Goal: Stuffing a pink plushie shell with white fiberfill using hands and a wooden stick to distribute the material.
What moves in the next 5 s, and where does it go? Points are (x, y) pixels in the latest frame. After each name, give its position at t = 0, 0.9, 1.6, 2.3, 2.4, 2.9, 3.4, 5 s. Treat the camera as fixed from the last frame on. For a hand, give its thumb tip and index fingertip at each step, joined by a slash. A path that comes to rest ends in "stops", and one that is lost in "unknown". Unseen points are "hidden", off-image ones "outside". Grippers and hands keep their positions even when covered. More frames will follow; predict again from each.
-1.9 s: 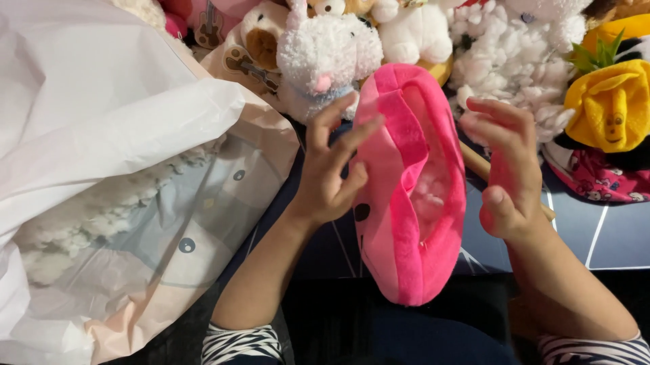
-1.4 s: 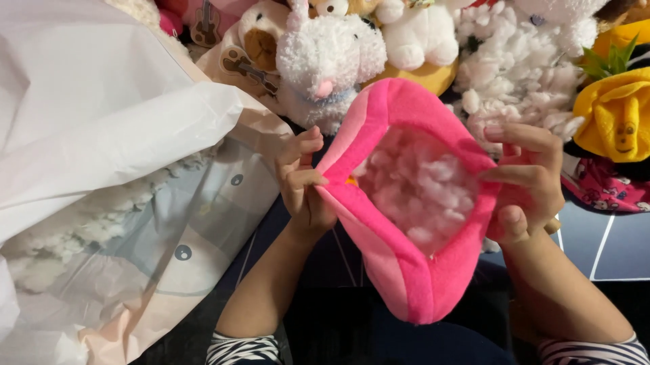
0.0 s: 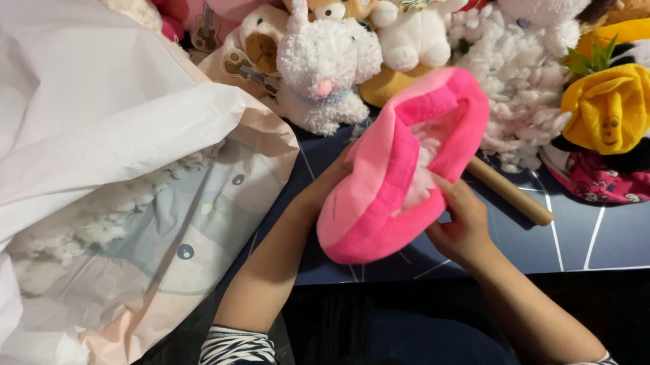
pink cat-face plushie shell: (402, 170) (399, 178) (418, 190) (404, 192) (401, 194) (384, 201) (392, 202) (400, 192)
handful of white fiberfill: hidden hidden hidden hidden hidden hidden (503, 51) (561, 119)
left hand: (360, 150)/(366, 122) (347, 156)/(365, 133) (351, 186)/(335, 156) (335, 151)/(333, 114) (331, 152)/(332, 117) (329, 143)/(332, 120) (323, 143)/(324, 112) (333, 152)/(333, 119)
right hand: (420, 206)/(431, 176) (459, 166)/(455, 160) (494, 127)/(487, 124) (508, 110)/(503, 99) (513, 102)/(511, 81) (502, 64)/(509, 44) (494, 58)/(500, 33) (597, 82)/(556, 54)

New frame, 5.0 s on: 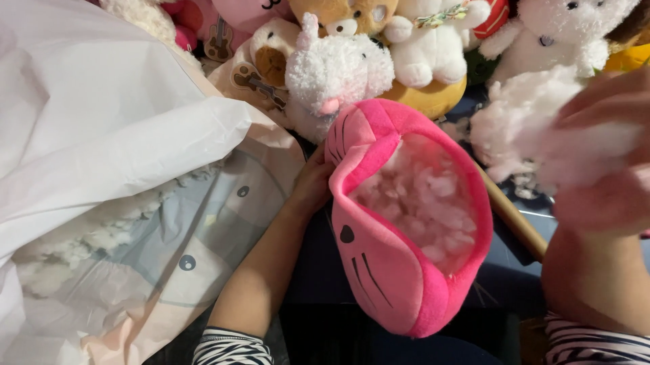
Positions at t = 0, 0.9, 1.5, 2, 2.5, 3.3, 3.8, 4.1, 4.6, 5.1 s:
wooden stick: (505, 208) (513, 213) (518, 216) (506, 207) (525, 197) (447, 208) (580, 208) (524, 219) (489, 211) (506, 217)
left hand: (340, 171)/(341, 136) (342, 157)/(338, 134) (343, 154)/(337, 140) (355, 182)/(350, 136) (375, 191)/(359, 140) (359, 168)/(348, 139) (359, 181)/(350, 138) (369, 192)/(362, 149) (372, 191)/(366, 149) (386, 212)/(397, 187)
right hand: (630, 115)/(583, 80) (426, 210)/(418, 211) (521, 242)/(528, 216) (492, 212)/(485, 189) (538, 213)/(530, 190) (484, 244)/(472, 215) (629, 234)/(623, 206) (532, 224)/(522, 204) (473, 220)/(459, 219) (508, 215)/(495, 205)

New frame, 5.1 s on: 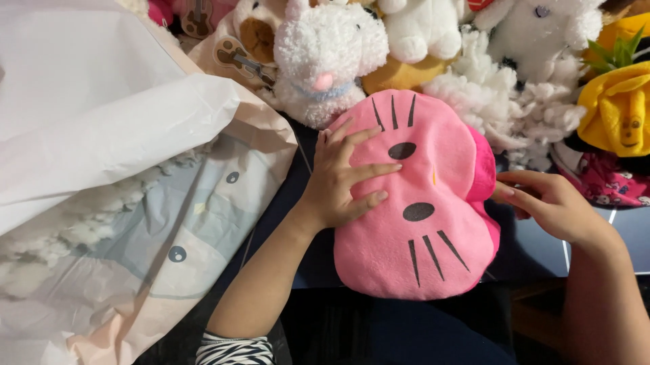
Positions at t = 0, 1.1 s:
wooden stick: (502, 192) (530, 191)
left hand: (385, 190)/(395, 164) (372, 185)/(360, 121)
right hand: (503, 190)/(490, 181) (525, 214)/(513, 178)

